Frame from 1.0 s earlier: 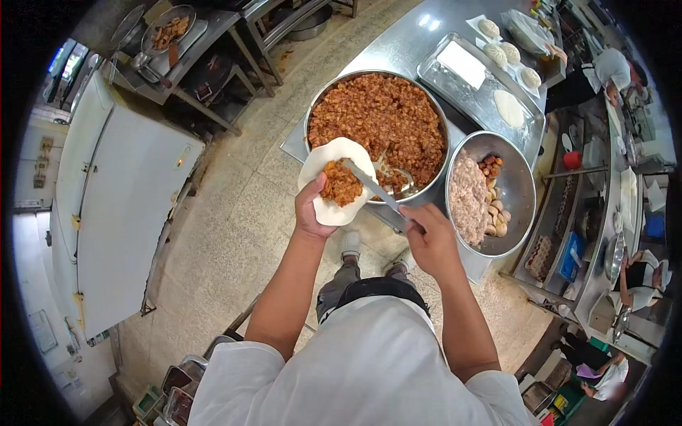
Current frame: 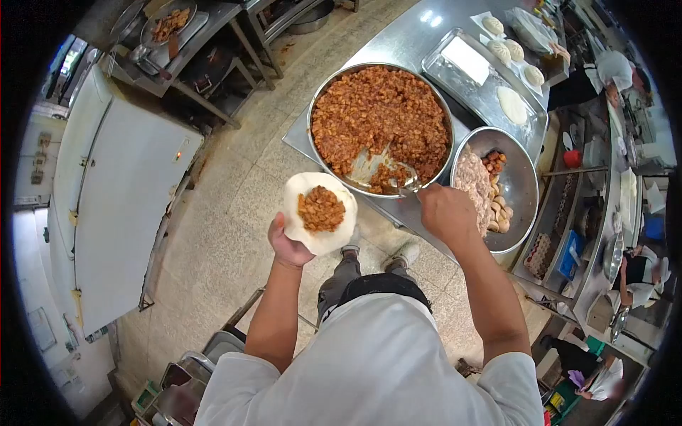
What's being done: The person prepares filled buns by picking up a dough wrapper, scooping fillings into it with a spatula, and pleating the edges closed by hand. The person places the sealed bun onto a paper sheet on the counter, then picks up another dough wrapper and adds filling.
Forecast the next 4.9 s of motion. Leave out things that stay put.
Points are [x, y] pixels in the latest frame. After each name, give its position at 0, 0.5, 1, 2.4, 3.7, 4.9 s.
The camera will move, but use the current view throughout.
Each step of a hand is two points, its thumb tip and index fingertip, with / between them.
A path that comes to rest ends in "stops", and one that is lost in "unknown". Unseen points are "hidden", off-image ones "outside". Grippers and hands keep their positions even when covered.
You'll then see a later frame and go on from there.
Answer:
dough wrapper with meat filling: [320, 212] [346, 219] [398, 176] [537, 337] [532, 322] [537, 363]
metal spatula: [416, 191] [398, 210] [444, 207] [534, 370] [529, 356] [523, 393]
left hand: [277, 212]/[315, 189] [322, 212]/[347, 199] [369, 166]/[399, 152] [542, 328]/[550, 322] [537, 314]/[545, 304] [545, 357]/[549, 351]
right hand: [426, 202]/[428, 204] [427, 227]/[418, 214] [467, 253]/[466, 233] [514, 391]/[525, 386] [510, 379]/[520, 372] [502, 410]/[511, 405]

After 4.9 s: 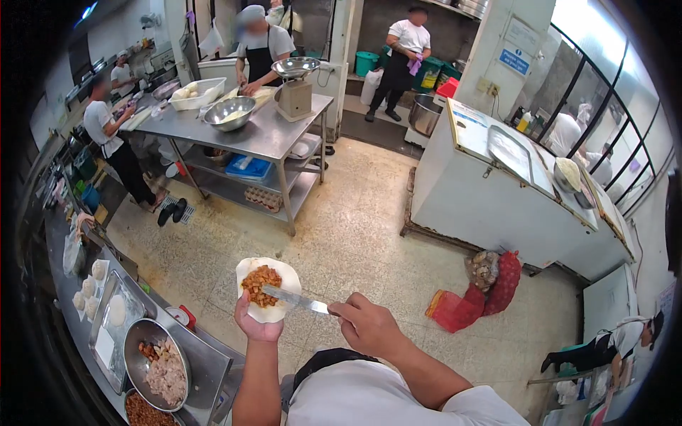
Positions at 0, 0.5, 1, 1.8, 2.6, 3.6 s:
dough wrapper with meat filling: [266, 288] [244, 305] [174, 384] outside outside outside
metal spatula: [305, 302] [282, 314] [199, 370] outside outside [156, 356]
left hand: [244, 293]/[253, 268] [223, 313]/[229, 285] [149, 403]/[155, 367] outside outside outside
right hand: [344, 321]/[333, 309] [323, 330]/[312, 319] [233, 375]/[214, 370] outside outside [166, 359]/[164, 353]

